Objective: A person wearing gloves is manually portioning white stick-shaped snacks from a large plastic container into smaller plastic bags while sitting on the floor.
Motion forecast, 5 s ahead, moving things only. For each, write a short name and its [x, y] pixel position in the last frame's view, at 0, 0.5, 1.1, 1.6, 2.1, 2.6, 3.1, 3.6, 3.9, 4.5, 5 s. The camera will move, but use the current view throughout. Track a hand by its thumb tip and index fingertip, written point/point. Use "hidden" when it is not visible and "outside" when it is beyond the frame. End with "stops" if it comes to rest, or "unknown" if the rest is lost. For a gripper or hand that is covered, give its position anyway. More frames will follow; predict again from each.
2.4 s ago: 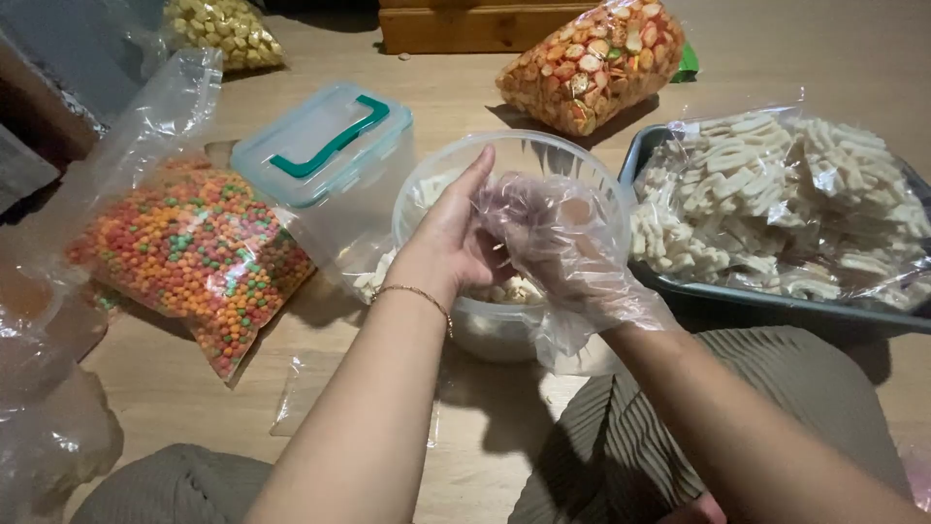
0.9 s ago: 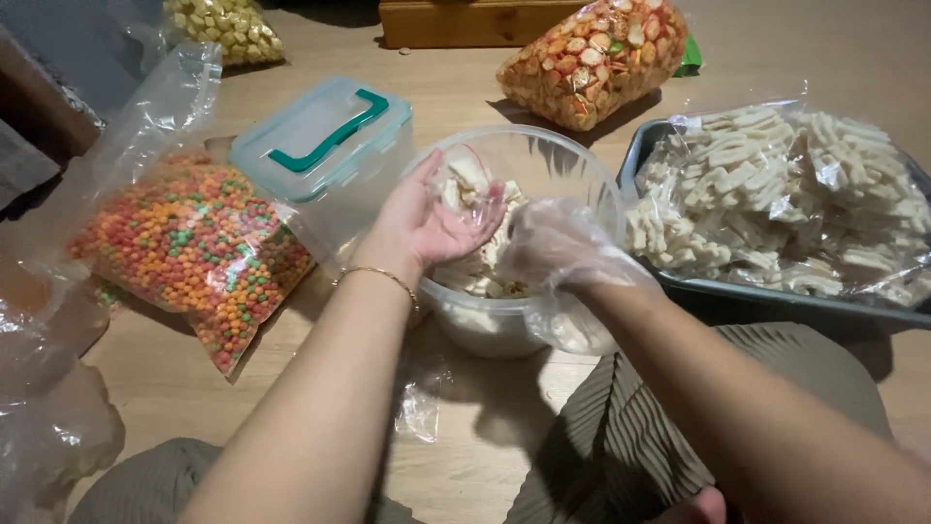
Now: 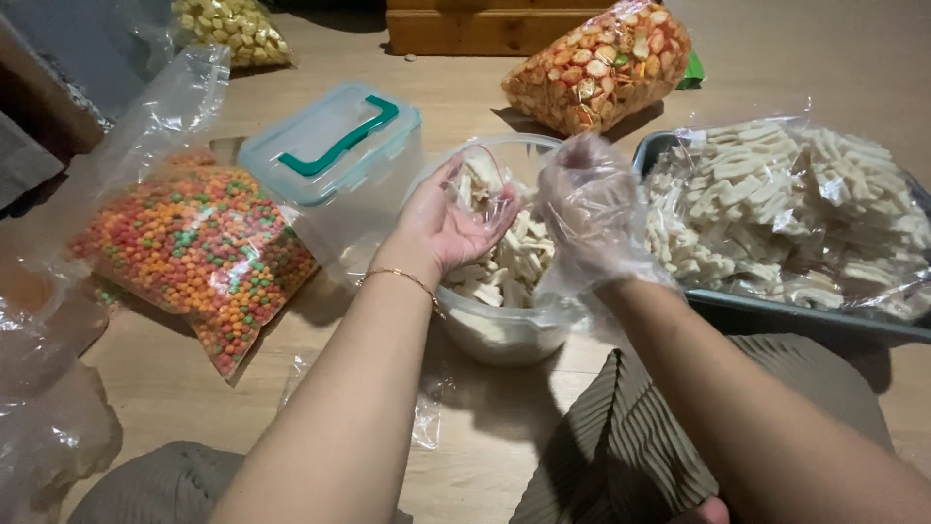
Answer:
small clear bag of white stick snacks: [480, 189] [483, 201] [492, 214] [497, 215] [500, 217] [494, 225] [502, 208] [508, 190] [512, 188] [501, 192] [504, 202]
left hand: [463, 154]/[495, 179] [488, 163]/[522, 183] [506, 193]/[525, 201] [503, 204]/[517, 215] [506, 206]/[523, 216] [501, 198]/[509, 205] [491, 201]/[489, 186] [480, 180]/[480, 172] [491, 172]/[492, 166] [477, 174]/[476, 165] [489, 165]/[492, 160]
right hand: [575, 294]/[571, 291] [565, 310]/[562, 304] [510, 207]/[509, 196] [498, 221]/[503, 186] [494, 204]/[495, 178] [495, 200]/[490, 183] [501, 220]/[473, 196] [519, 214]/[499, 203] [531, 218]/[512, 208] [564, 264]/[554, 256] [569, 266]/[563, 259]

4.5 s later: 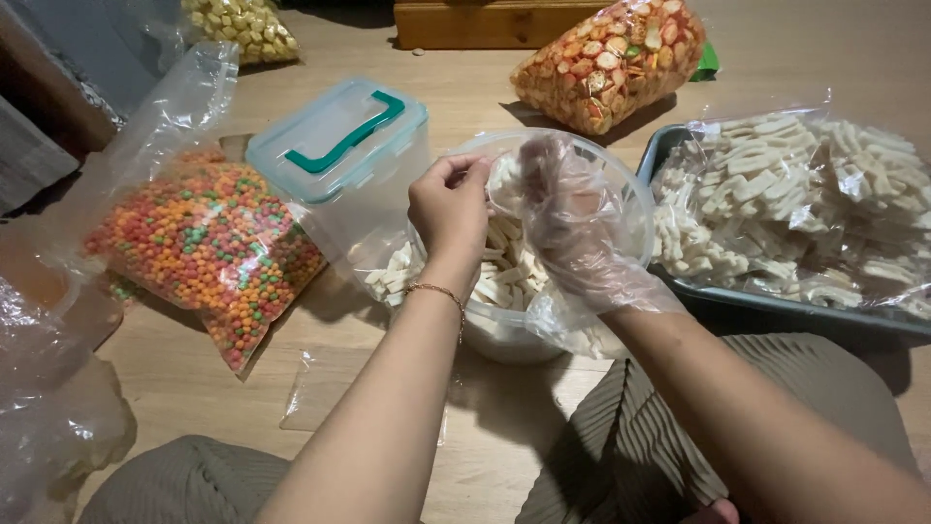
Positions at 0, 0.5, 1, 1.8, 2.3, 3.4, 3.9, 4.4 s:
small clear bag of white stick snacks: [509, 189] [512, 200] [515, 202] [528, 193] [506, 172] [522, 226] [515, 234] [514, 217]
left hand: [484, 171]/[483, 163] [497, 162]/[499, 158] [500, 165]/[502, 163] [508, 162]/[482, 183] [486, 141]/[459, 172] [554, 169]/[544, 189] [531, 179]/[540, 201] [472, 176]/[486, 181]
right hand: [572, 261]/[563, 254] [578, 264]/[571, 256] [555, 211]/[552, 203] [559, 147]/[560, 152] [566, 139]/[563, 152] [530, 164]/[563, 151] [519, 157]/[520, 168] [544, 143]/[554, 158]

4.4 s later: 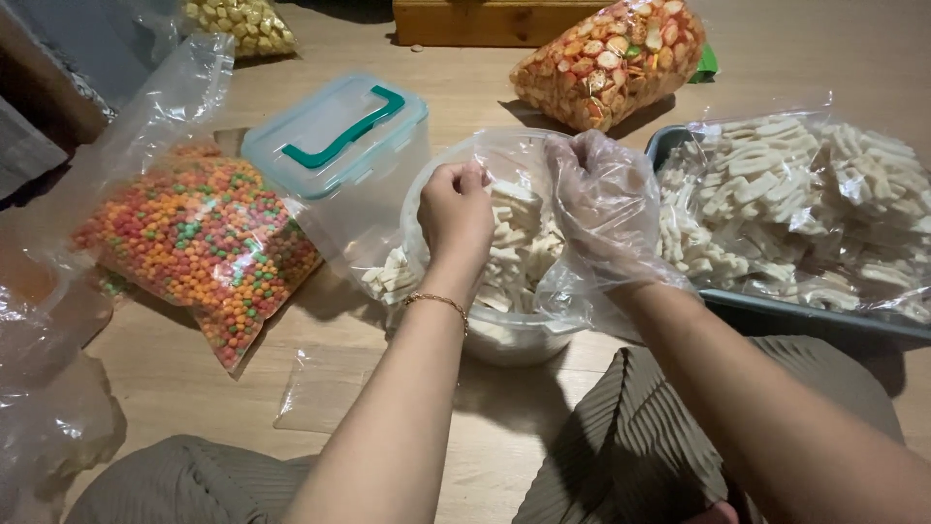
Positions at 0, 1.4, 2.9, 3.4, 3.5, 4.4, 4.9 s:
small clear bag of white stick snacks: [514, 215] [508, 206] [523, 202] [528, 208] [528, 210] [518, 197] [527, 198]
left hand: [472, 174]/[486, 179] [476, 162]/[478, 159] [508, 188]/[518, 155] [522, 198]/[540, 176] [514, 194]/[530, 169] [492, 181]/[503, 147] [509, 185]/[524, 152]
right hand: [546, 142]/[556, 157] [517, 282]/[511, 264] [524, 190]/[537, 193] [529, 187]/[539, 188] [529, 184]/[539, 185] [527, 180]/[535, 177] [533, 179]/[539, 173]

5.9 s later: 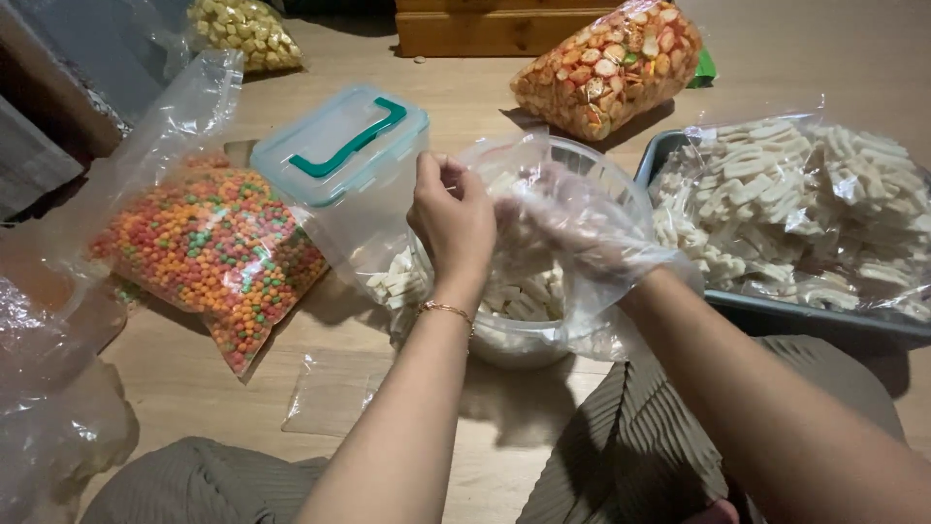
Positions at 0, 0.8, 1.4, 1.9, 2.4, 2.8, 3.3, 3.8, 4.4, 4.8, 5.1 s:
small clear bag of white stick snacks: [509, 189] [511, 201] [512, 230] [522, 239] [523, 237] [536, 246] stops
left hand: [462, 178]/[458, 178] [482, 175]/[482, 180] [477, 184]/[484, 188] [496, 193]/[500, 199] [500, 192]/[506, 198] [509, 216]/[515, 215] [513, 222]/[525, 222] [511, 230]/[517, 232] [514, 240]/[531, 242] [511, 239]/[525, 229] [509, 217]/[517, 217]
right hand: [526, 223]/[534, 205] [520, 237]/[525, 199] [545, 276]/[547, 273] [551, 301]/[561, 290] [543, 322]/[560, 299] [552, 200]/[563, 184] [533, 179]/[537, 166] [552, 192]/[524, 169] [527, 216]/[523, 204] [542, 223]/[526, 209] [562, 208]/[533, 206]

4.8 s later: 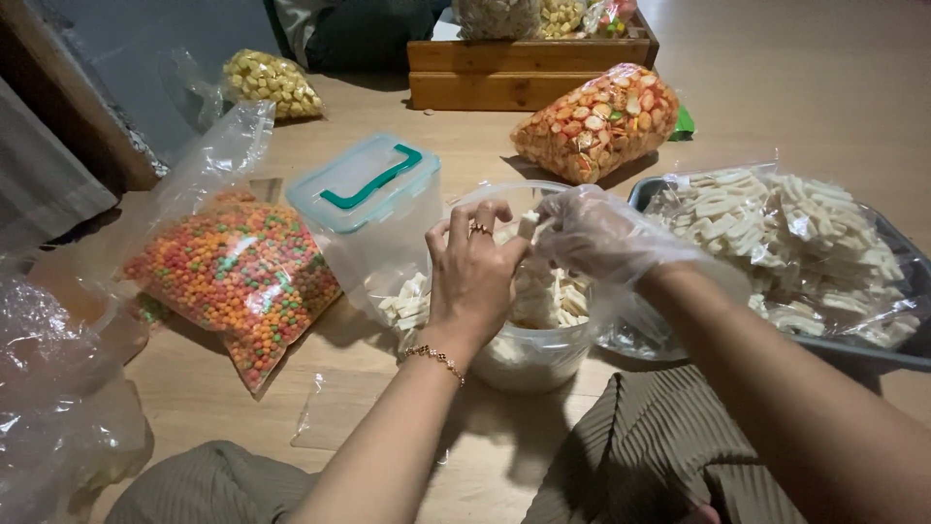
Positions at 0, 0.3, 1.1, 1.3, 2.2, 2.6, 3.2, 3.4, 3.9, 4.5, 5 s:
small clear bag of white stick snacks: [532, 274] [535, 273] [529, 271] [527, 270] [526, 280] [521, 268] [507, 252] [513, 250] [510, 253] [521, 248] [522, 250]
left hand: [511, 262]/[523, 252] [509, 242]/[516, 243] [500, 254]/[489, 242] [493, 248]/[485, 244] [501, 270]/[488, 265] [502, 237]/[494, 235] [493, 210]/[480, 209] [497, 214]/[485, 215] [486, 217]/[473, 219] [511, 215]/[510, 208] [512, 219]/[513, 212]
right hand: [537, 246]/[523, 235] [554, 233]/[530, 232] [527, 242]/[534, 233] [520, 241]/[532, 232] [528, 259]/[535, 249] [524, 222]/[539, 223] [514, 219]/[523, 208] [552, 215]/[556, 211] [544, 202]/[543, 204] [517, 202]/[520, 201] [510, 207]/[511, 211]

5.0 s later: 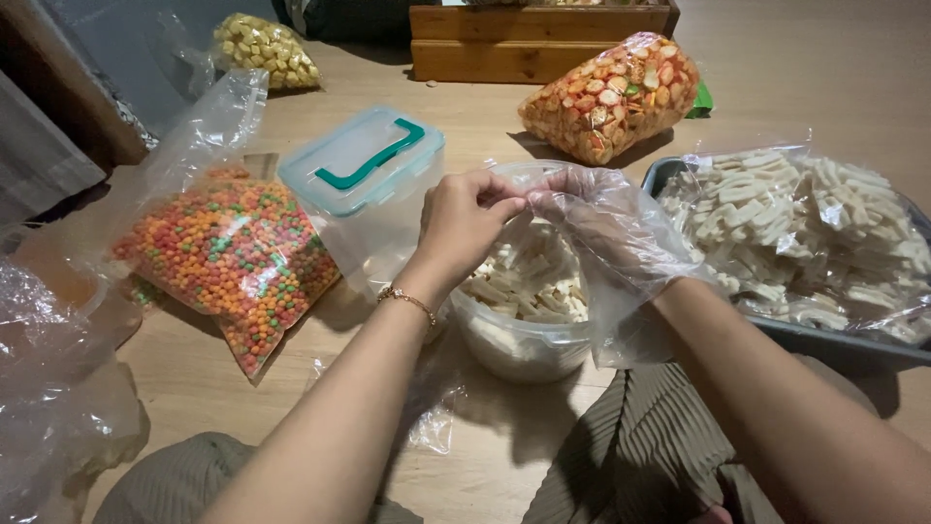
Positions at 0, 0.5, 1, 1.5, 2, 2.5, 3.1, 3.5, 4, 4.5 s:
small clear bag of white stick snacks: [531, 237] [527, 234] [532, 224] [538, 224] [425, 217] [269, 282] [364, 305] [367, 333] stops
small empty clear plastic bag: [428, 413] [428, 413] [428, 413] [428, 413] [428, 413] [428, 413] [428, 413] [428, 413] [434, 386] [419, 397]
left hand: [521, 204]/[523, 196] [519, 198]/[522, 193] [489, 201]/[493, 202] [495, 201]/[491, 210] [354, 209]/[364, 212] [184, 287]/[193, 286] [312, 301]/[325, 304] [385, 368]/[313, 356] [403, 409]/[393, 381] [401, 375]/[397, 372]
right hand: [521, 191]/[521, 195] [527, 191]/[525, 186] [582, 170]/[568, 167] [585, 173]/[592, 167] [488, 181]/[491, 169] [327, 295]/[336, 261] [425, 403]/[427, 392] [444, 403]/[445, 381] [465, 394]/[464, 376] [469, 379]/[478, 379]

